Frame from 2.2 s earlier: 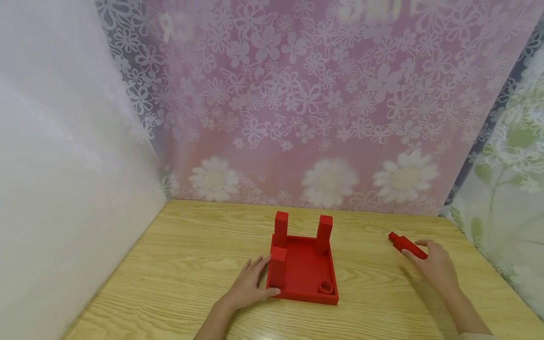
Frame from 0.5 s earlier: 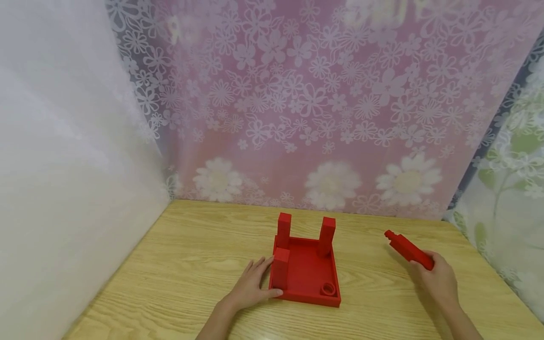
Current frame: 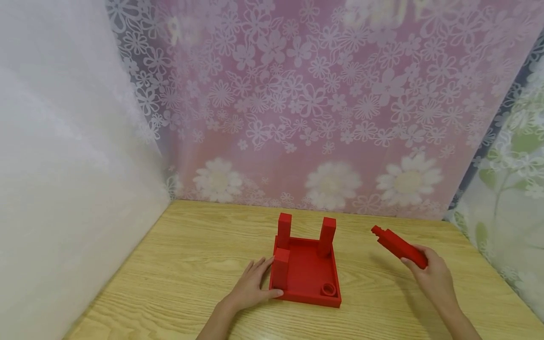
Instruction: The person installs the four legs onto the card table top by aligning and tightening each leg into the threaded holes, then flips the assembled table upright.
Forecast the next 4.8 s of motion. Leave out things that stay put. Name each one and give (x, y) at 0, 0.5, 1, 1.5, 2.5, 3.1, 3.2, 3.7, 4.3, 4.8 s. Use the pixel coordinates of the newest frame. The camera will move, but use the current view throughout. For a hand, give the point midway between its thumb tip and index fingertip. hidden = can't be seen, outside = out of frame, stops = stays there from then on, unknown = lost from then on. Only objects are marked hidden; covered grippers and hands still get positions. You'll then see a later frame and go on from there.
red threaded table leg: (400, 246) (383, 250) (371, 257) (363, 270) (355, 283) (345, 276) (343, 275) (337, 275) (333, 275) (332, 275)
right hand: (410, 252) (394, 254) (383, 261) (374, 271) (366, 282) (355, 268) (353, 266) (341, 265) (333, 263) (337, 260)

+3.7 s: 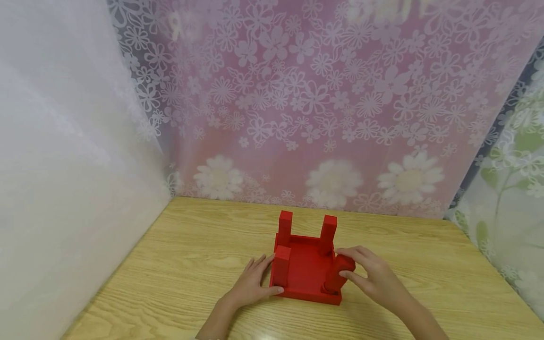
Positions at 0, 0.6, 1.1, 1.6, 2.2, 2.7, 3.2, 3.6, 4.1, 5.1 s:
right hand: (343, 264) (334, 261) (338, 258) (336, 256) (337, 257) (335, 256) (339, 258) (336, 260) (338, 256) (338, 260)

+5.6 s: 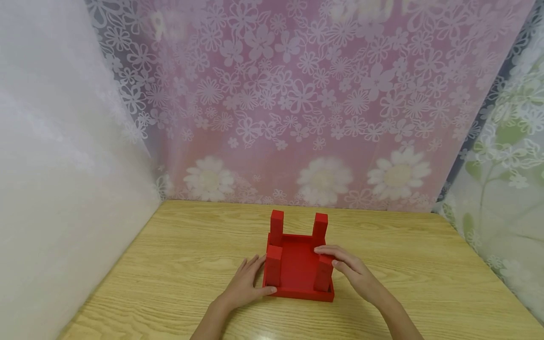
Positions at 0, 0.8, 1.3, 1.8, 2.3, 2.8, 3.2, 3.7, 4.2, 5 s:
right hand: (328, 254) (326, 254) (330, 253) (329, 256) (328, 257) (329, 257) (328, 256) (329, 257) (329, 257) (325, 280)

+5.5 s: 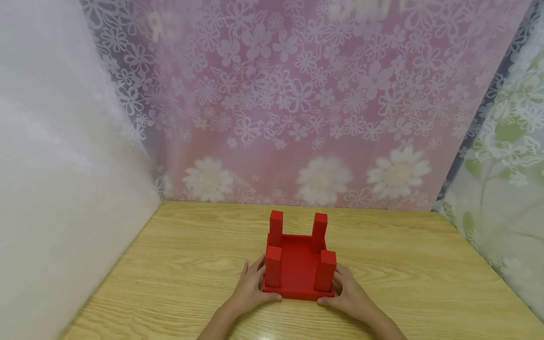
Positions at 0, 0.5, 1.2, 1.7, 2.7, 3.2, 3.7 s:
red table top with three attached legs: (298, 267) (302, 267) (307, 266) (308, 264) (309, 258) stops
red threaded table leg: (326, 270) (331, 260) (334, 247) (335, 244) (334, 232) (329, 215) (331, 216)
left hand: (285, 278) (287, 274) (285, 267) (282, 266) (280, 256) stops
right hand: (321, 283) (331, 276) (335, 265) (336, 265) (342, 257) stops

